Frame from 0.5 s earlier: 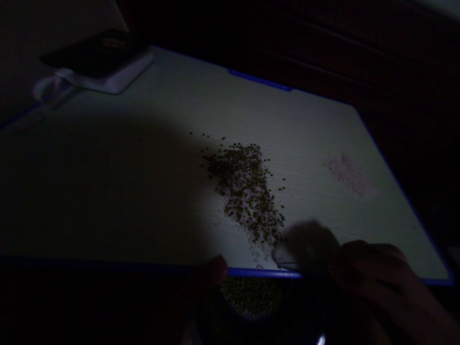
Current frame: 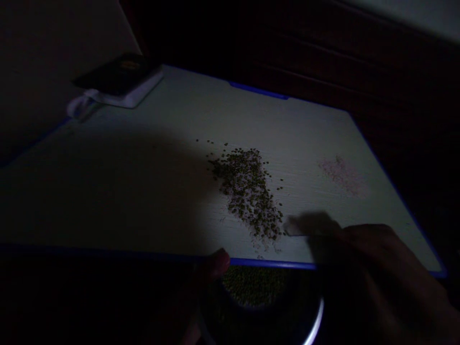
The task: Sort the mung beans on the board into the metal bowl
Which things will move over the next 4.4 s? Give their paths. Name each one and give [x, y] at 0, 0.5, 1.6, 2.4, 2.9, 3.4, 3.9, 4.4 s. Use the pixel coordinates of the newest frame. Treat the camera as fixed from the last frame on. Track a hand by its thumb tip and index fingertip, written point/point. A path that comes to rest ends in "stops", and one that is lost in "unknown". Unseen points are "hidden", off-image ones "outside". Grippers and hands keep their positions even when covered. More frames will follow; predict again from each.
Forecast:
small metal spoon: [300, 228] [304, 239] [296, 198] [301, 191] [304, 187] [309, 184] [314, 180] [317, 188]
metal bowl of mung beans: [259, 302] hidden [240, 278] [238, 274] [236, 276] [237, 275] [235, 275] [233, 270]
right hand: [349, 267]/[337, 248] [331, 262]/[327, 240] [310, 218]/[314, 199] unknown

